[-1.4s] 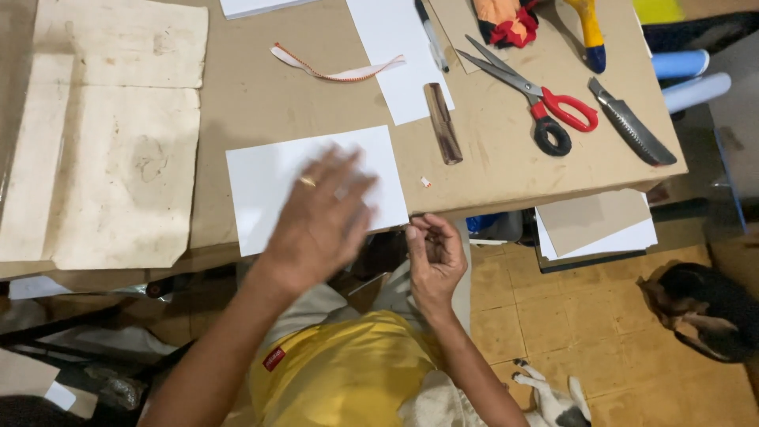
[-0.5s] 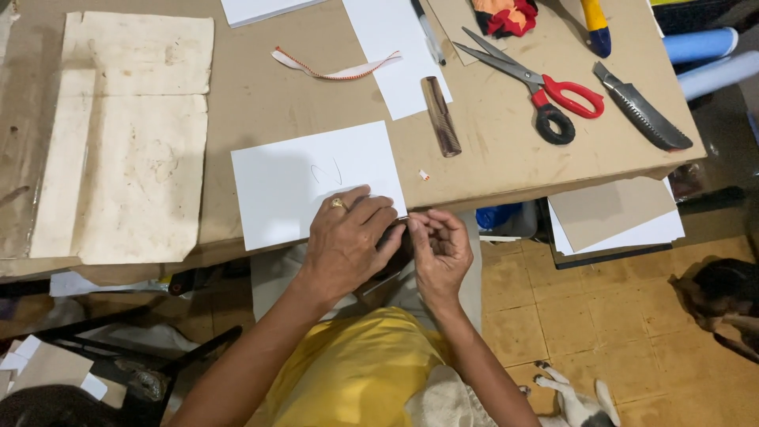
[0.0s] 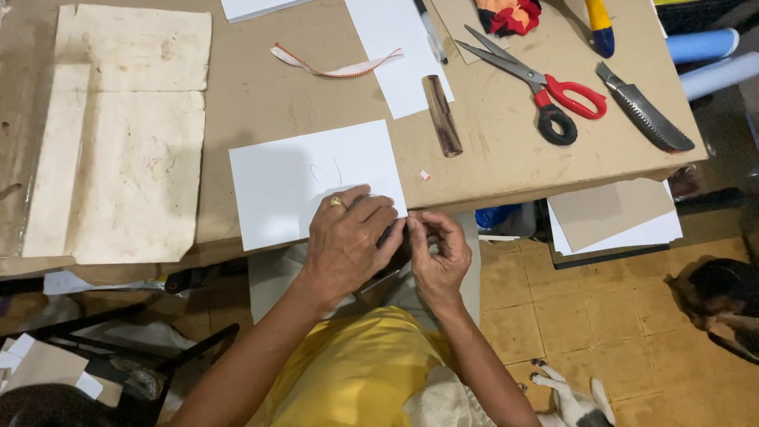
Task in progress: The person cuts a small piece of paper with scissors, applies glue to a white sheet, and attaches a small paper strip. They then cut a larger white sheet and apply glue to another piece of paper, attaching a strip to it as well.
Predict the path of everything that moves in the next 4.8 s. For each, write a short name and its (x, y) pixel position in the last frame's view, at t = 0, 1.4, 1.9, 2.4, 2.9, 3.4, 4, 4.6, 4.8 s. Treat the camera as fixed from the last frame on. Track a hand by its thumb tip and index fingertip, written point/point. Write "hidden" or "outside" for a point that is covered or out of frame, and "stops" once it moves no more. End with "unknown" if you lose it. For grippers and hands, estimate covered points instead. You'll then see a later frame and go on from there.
tiny red and white ribbon snippet: (425, 174) (425, 174) (422, 182) (418, 191) (415, 200) (352, 242) (343, 256) (269, 246) (269, 242)
left hand: (402, 221)/(395, 217) (400, 222)/(394, 217) (377, 231)/(379, 225) (376, 228)/(373, 228) (371, 228)/(384, 209) (303, 264)/(319, 252) (299, 288)/(299, 272) (231, 273)/(227, 263) (234, 266)/(228, 256)
right hand: (412, 221)/(425, 212) (437, 205)/(441, 192) (422, 176)/(416, 168) (426, 179)/(418, 158) (403, 211)/(419, 189) (342, 262)/(349, 232) (326, 273)/(332, 253) (412, 177)/(422, 161) (410, 175)/(418, 162)

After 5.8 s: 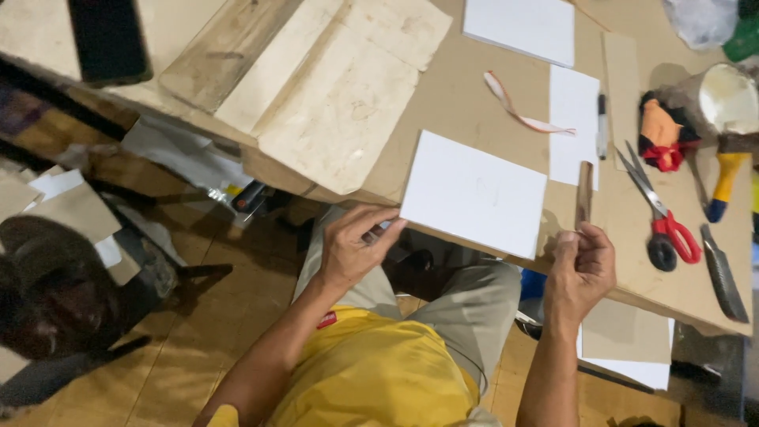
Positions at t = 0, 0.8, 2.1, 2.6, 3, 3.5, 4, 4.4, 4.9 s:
scissors with red and black handles: (659, 211) (659, 211) (659, 211) (659, 211) (659, 211) (659, 211) (659, 211) (664, 253) (551, 344)
wide white paper strip: (573, 126) (573, 126) (482, 211) (477, 204) (481, 204) (475, 207) (490, 215) (501, 196) (527, 216)
flat brown folding stick: (584, 196) (618, 175) (626, 197) stops
left hand: (404, 224)/(400, 210) (493, 157)/(494, 149) (423, 174)/(405, 148) (425, 185)/(415, 158) (431, 186)/(429, 177) (467, 188)/(467, 181) (503, 212)/(517, 173) (548, 200)/(551, 189) (602, 231)/(574, 227)
right hand: (571, 232)/(582, 225) (615, 167)/(625, 162) (549, 214)/(577, 190) (548, 204)/(568, 186) (504, 222)/(503, 205) (529, 210)/(536, 210) (641, 231)/(644, 231) (658, 285)/(669, 267) (557, 369)/(523, 348)

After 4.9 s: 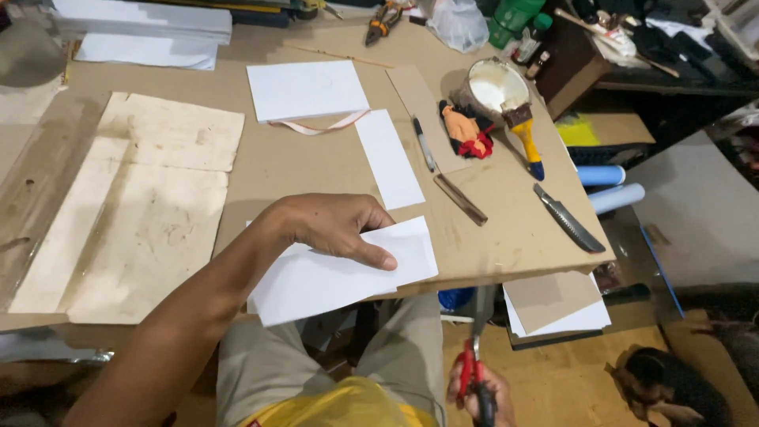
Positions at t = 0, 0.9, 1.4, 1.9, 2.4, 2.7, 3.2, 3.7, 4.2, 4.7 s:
scissors with red and black handles: (474, 350) (433, 347) (426, 345) (426, 354) (511, 240) (489, 206) (464, 195) stops
wide white paper strip: (346, 273) (347, 297) (349, 299) (351, 302) (319, 355) (243, 361) (179, 215) (71, 226) (50, 260) (51, 261)
left hand: (393, 267)/(380, 268) (399, 293)/(399, 295) (396, 296)/(395, 295) (402, 299)/(399, 300) (369, 302)/(336, 306) (262, 299)/(246, 320) (68, 312)/(50, 299) (121, 322)/(100, 325) (93, 373)/(94, 343) (102, 300)/(48, 281)
right hand: (485, 373)/(456, 364) (425, 404)/(421, 383) (423, 401)/(415, 387) (413, 403)/(412, 394) (515, 276)/(528, 266) (513, 241)/(516, 222) (185, 207)/(207, 216) (71, 216)/(100, 214) (52, 246)/(87, 238) (85, 192)/(89, 184)

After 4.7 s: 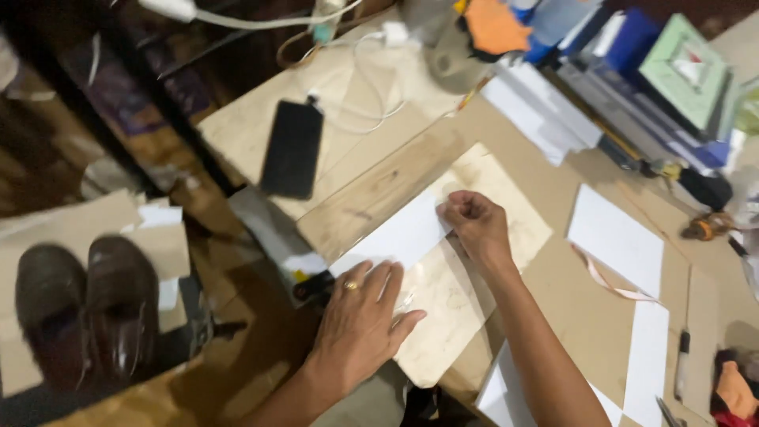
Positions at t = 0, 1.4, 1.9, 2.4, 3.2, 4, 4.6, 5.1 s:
glue brush with yellow and blue handle: hidden outside outside outside (393, 172) (434, 178) (331, 282) (369, 235)
wide white paper strip: (395, 241) hidden hidden (409, 247) (378, 229) (380, 239) (394, 248) (394, 246)
right hand: (442, 205)/(448, 202) outside outside outside (407, 223)/(404, 229) (432, 200)/(438, 191) (361, 313)/(350, 314) (375, 266)/(371, 260)

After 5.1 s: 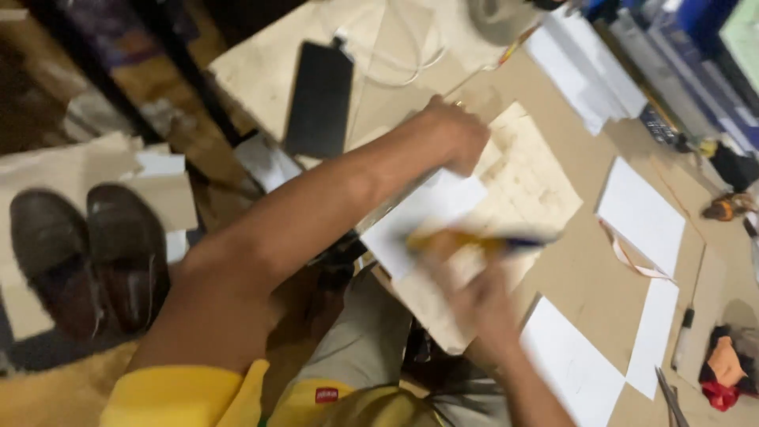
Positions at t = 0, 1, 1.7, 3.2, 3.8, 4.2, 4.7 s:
glue brush with yellow and blue handle: (463, 242) (378, 258) (408, 245) outside outside stops
wide white paper strip: (423, 218) (422, 215) (424, 211) hidden outside outside outside
right hand: (418, 248)/(414, 241) (379, 263)/(369, 275) (418, 269)/(400, 247) outside outside outside outside

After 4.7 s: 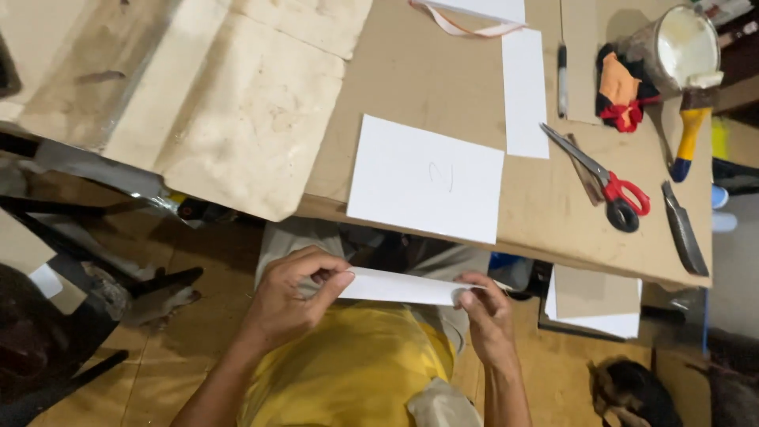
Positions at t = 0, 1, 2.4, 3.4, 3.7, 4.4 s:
wide white paper strip: (403, 287) (424, 237) (416, 235) (408, 235) (396, 227) (411, 226)
left hand: (349, 275)/(350, 277) (352, 221)/(329, 218) (337, 227)/(324, 217) (353, 229)/(347, 183) (345, 218)/(343, 178) (350, 221)/(360, 184)
right hand: (464, 294)/(464, 279) (489, 252)/(492, 251) (489, 251)/(488, 250) (454, 252)/(475, 236) (415, 232)/(406, 218) (409, 231)/(409, 212)

